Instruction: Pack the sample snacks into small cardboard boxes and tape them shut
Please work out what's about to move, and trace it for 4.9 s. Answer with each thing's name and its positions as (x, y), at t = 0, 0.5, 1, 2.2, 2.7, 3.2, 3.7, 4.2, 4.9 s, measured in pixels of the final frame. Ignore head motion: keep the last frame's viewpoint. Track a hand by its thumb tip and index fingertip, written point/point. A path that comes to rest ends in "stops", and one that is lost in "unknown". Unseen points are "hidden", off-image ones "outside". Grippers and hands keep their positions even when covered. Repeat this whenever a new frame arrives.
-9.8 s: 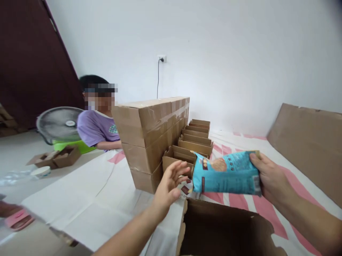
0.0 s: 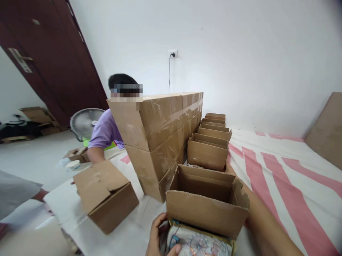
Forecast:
teal and white cartoon snack packet: hidden (199, 252) (197, 254) (201, 191) (202, 194) stops
small taped cardboard box: (106, 193) (106, 193) (106, 193) (106, 193) (106, 193) (118, 229) outside outside outside
green-handled scissors: hidden hidden hidden hidden hidden hidden outside outside (232, 249)

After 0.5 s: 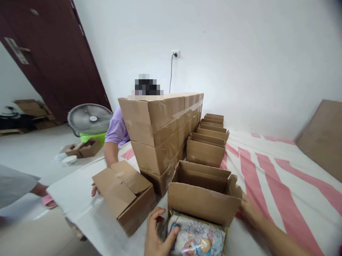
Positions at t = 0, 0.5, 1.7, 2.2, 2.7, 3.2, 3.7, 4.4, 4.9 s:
teal and white cartoon snack packet: (197, 238) (195, 239) (199, 186) stops
small taped cardboard box: (124, 193) (124, 193) (124, 193) (124, 193) (130, 211) outside outside outside outside
green-handled scissors: hidden hidden hidden hidden hidden outside outside (226, 229) (222, 226)
left hand: (175, 223)/(165, 212) (176, 225)/(172, 214) (174, 225)/(175, 227) outside/(194, 252) outside (200, 243)/(201, 236) (197, 238)/(202, 229) outside/(198, 219) outside/(198, 220)

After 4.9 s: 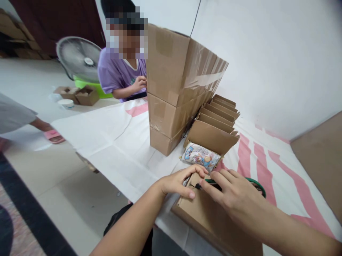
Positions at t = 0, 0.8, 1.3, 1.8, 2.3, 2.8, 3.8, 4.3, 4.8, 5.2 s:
small taped cardboard box: (216, 217) (217, 217) (221, 215) (222, 214) (222, 214) (217, 214) (216, 213) (216, 219) (226, 224) (222, 223)
green-handled scissors: (235, 186) (262, 192) (300, 217) outside outside outside hidden hidden hidden hidden
left hand: (194, 203)/(204, 178) (195, 201)/(203, 178) (195, 201)/(203, 178) (195, 200)/(204, 175) (195, 200)/(204, 176) (195, 200)/(204, 176) (194, 183)/(205, 174) (203, 172)/(196, 177) (202, 169)/(193, 177) (202, 201)/(202, 203)
right hand: (224, 196)/(201, 181) (230, 209)/(227, 206) (284, 226)/(255, 217) outside/(256, 254) (264, 207)/(256, 200) (223, 205)/(216, 200) (228, 226)/(225, 211) outside (251, 254)/(250, 205) outside/(250, 207)

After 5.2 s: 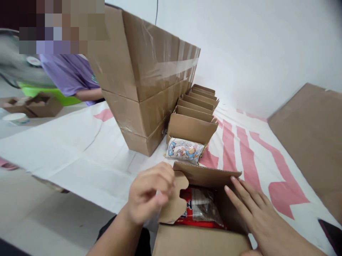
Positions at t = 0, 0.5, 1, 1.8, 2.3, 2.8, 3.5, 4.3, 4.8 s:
small taped cardboard box: (203, 212) (204, 213) (202, 213) (203, 209) (200, 199) (222, 214) (222, 214) (222, 214) (213, 212)
red snack packet: (199, 208) (199, 208) (188, 205) (187, 205) (196, 200) (235, 164) (208, 116) (226, 126) (260, 153)
left hand: (173, 199)/(177, 199) (180, 217)/(176, 211) (178, 235)/(172, 199) (179, 239)/(171, 200) (177, 215)/(178, 175) (208, 177)/(206, 140) (205, 113)/(197, 109) (204, 127)/(198, 117) (186, 169)/(191, 169)
right hand: outside/(229, 190) outside/(225, 193) (222, 216)/(215, 215) (215, 215)/(215, 217) (224, 193)/(225, 203) (262, 152)/(261, 163) (222, 116)/(214, 116) (234, 129)/(226, 127) (266, 158)/(260, 153)

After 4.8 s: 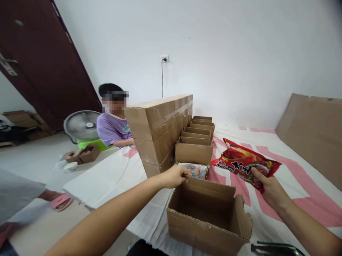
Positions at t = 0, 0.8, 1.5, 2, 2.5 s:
small taped cardboard box: (207, 215) (191, 186) (189, 185) (192, 187) (193, 188)
red snack packet: (245, 164) (221, 235) (198, 214) stops
left hand: (188, 185)/(192, 184) (156, 163)/(158, 160) (167, 200)/(159, 192) (168, 201)/(164, 192) (169, 202)/(165, 194)
right hand: (250, 167)/(248, 164) (240, 255)/(225, 215) (229, 198)/(225, 196) (206, 165)/(208, 154) (207, 154)/(204, 148)

